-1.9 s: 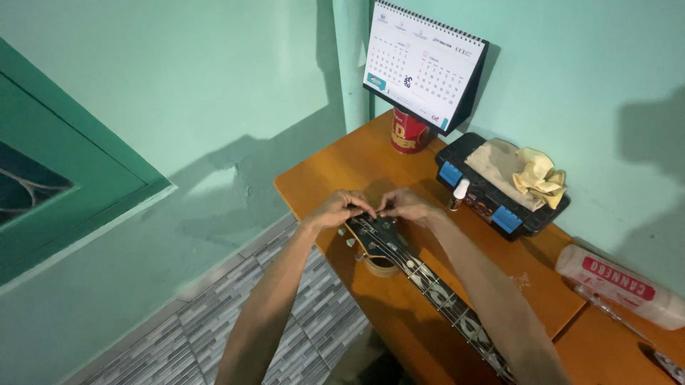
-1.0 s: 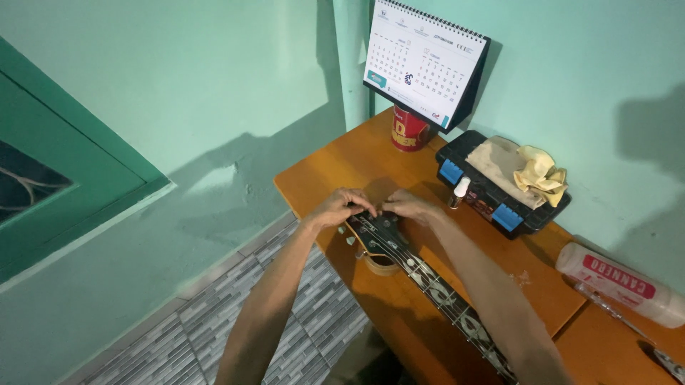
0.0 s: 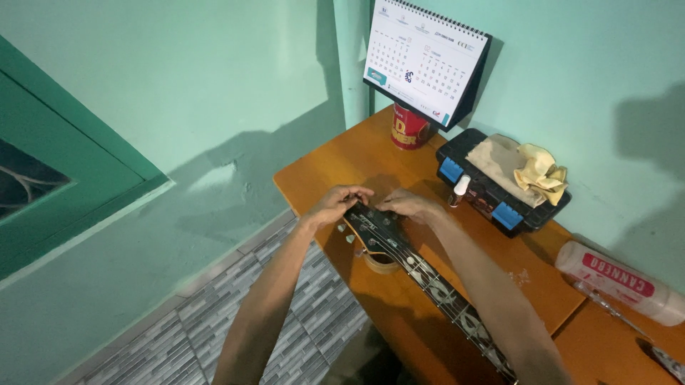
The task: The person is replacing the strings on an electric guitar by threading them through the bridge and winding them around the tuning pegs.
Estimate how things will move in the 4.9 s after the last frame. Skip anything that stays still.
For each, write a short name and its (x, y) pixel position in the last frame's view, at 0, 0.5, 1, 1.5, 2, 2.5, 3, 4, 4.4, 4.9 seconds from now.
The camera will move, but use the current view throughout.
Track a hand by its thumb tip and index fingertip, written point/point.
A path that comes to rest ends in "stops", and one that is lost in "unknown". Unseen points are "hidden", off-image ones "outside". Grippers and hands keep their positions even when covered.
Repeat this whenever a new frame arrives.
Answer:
left hand: (354, 201)/(372, 196) (351, 198)/(365, 180) (352, 199)/(367, 181) (367, 209)/(374, 187) (381, 228)/(389, 191) (386, 225)/(389, 190) (361, 208)/(357, 182) (376, 219)/(370, 189) (385, 225)/(374, 189) (390, 232)/(378, 189)
right hand: (369, 208)/(380, 217) (364, 195)/(375, 207) (365, 205)/(366, 199) (379, 210)/(383, 212) (379, 211)/(386, 217) (378, 208)/(377, 213) (358, 200)/(368, 209) (379, 210)/(386, 212) (382, 209)/(379, 210) (379, 211)/(391, 217)

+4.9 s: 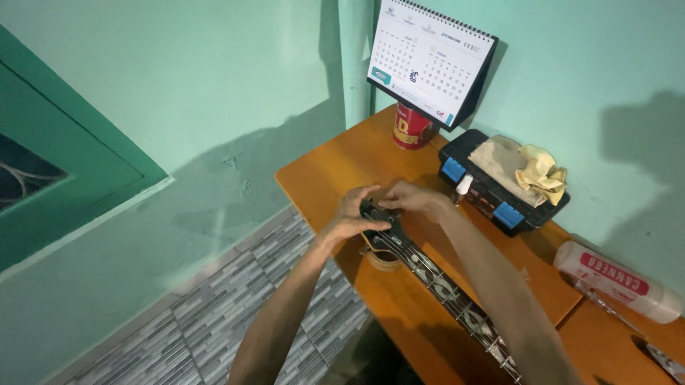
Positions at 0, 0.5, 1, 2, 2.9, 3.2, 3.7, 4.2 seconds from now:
thin guitar string: (380, 203) (381, 205) hidden hidden outside outside hidden hidden
left hand: (392, 229)/(380, 187) (393, 227)/(377, 188) (411, 245)/(408, 201) outside outside outside outside outside
right hand: (380, 209)/(392, 215) (387, 209)/(379, 203) (419, 242)/(412, 224) outside outside outside outside outside

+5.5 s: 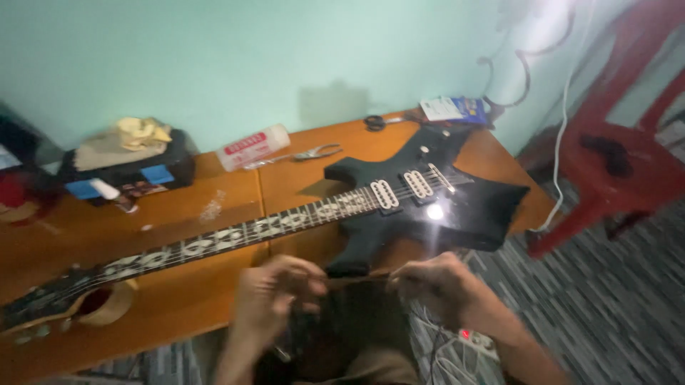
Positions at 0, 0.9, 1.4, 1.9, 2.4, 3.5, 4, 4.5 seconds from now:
metal pliers: (315, 154) (315, 154) (315, 154) (315, 154) (327, 139) (369, 100) (373, 120) (363, 131)
thin guitar string: (359, 279) (271, 175) (316, 160) (329, 146) (297, 121) (319, 123) (355, 123) (354, 133)
left hand: (283, 289)/(313, 277) (167, 184)/(156, 189) (292, 171)/(301, 178) (317, 152)/(327, 157) (291, 120)/(301, 126) (312, 119)/(324, 130) (350, 125)/(354, 123) (356, 141)/(354, 133)
right hand: (399, 285)/(394, 291) (354, 154)/(349, 154) (341, 149)/(341, 159) (339, 145)/(341, 155) (327, 161)/(326, 151) (356, 111)/(351, 110) (359, 128)/(359, 128) (359, 136)/(358, 131)

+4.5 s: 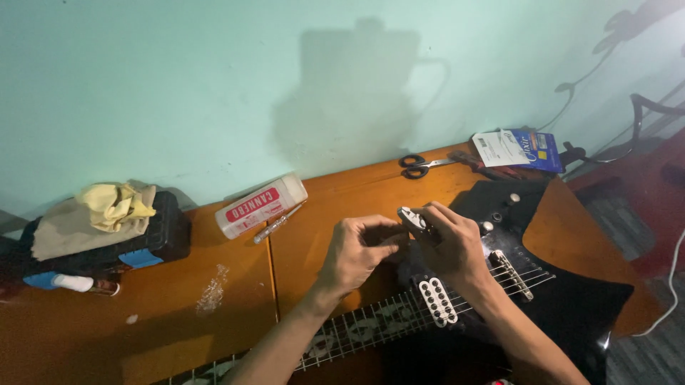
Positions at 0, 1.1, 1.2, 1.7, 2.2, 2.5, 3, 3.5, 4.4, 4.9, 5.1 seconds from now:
metal pliers: (417, 225) (457, 218) (443, 231) (431, 254) stops
thin guitar string: (405, 231) (403, 231) (403, 228) (413, 245) stops
left hand: (408, 244)/(404, 231) (397, 241)/(402, 240) (398, 240)/(402, 233) (403, 247)/(409, 244) (404, 253)/(412, 251) (403, 253)/(412, 252) (408, 255)/(414, 256) (413, 255)/(417, 253) (413, 259)/(415, 254) (412, 260)/(409, 248) (413, 261)/(409, 250)
right hand: (409, 225)/(408, 221) (443, 247)/(435, 241) (442, 266)/(434, 266) (433, 287)/(423, 292) (428, 286)/(425, 293) (429, 285)/(427, 293) (429, 287)/(423, 293) (425, 285)/(416, 289) (424, 275)/(410, 282) (433, 285)/(425, 284) (433, 288)/(426, 287)

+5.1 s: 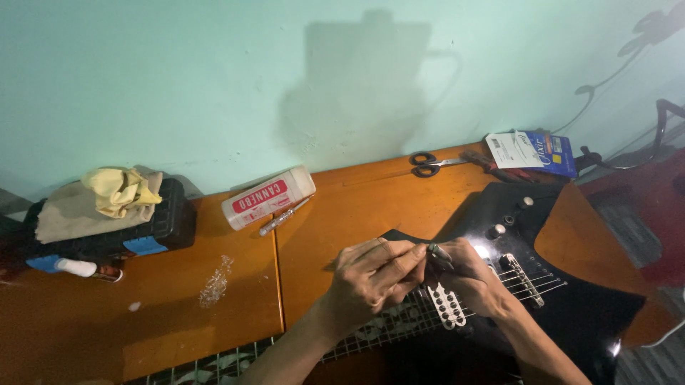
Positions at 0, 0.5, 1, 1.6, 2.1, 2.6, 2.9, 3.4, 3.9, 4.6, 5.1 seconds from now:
metal pliers: (441, 257) (440, 259) (438, 256) (441, 257) (449, 258) (449, 268) (447, 268) (446, 263) (439, 266) (429, 259) (426, 255)
thin guitar string: (428, 247) (428, 249) (424, 246) (429, 247) (440, 245) (439, 264) (437, 265) (434, 259) (430, 262) (416, 251) (413, 247)
left hand: (426, 260)/(424, 248) (423, 264)/(424, 249) (422, 254)/(421, 248) (424, 257)/(423, 254) (426, 263)/(429, 255) (446, 279)/(432, 265) (449, 284)/(430, 265) (437, 272)/(433, 261) (427, 275)/(435, 251) (415, 264)/(421, 241) (402, 262)/(416, 237)
right hand: (444, 288)/(436, 287) (441, 289)/(434, 291) (440, 290)/(439, 289) (428, 274)/(434, 285) (438, 269)/(442, 283) (440, 275)/(445, 281) (438, 271)/(446, 281) (426, 263)/(434, 279) (420, 274)/(419, 286) (421, 278)/(431, 295) (414, 270)/(409, 272)

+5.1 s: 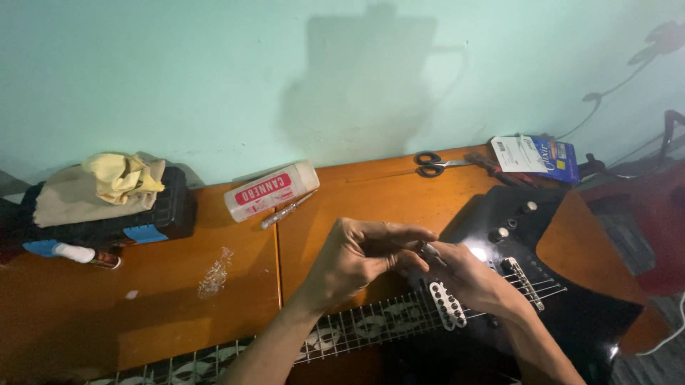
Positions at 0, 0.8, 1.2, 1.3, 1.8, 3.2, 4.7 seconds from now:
left hand: (412, 260)/(428, 236) (417, 269)/(430, 244) (418, 269)/(430, 244) (418, 268)/(430, 244) (422, 268)/(432, 240) (427, 272)/(434, 239) (421, 256)/(428, 248)
right hand: (420, 269)/(414, 271) (422, 271)/(405, 256) (422, 268)/(408, 260) (421, 268)/(404, 254) (428, 269)/(426, 280) (419, 267)/(404, 261) (431, 256)/(437, 270)

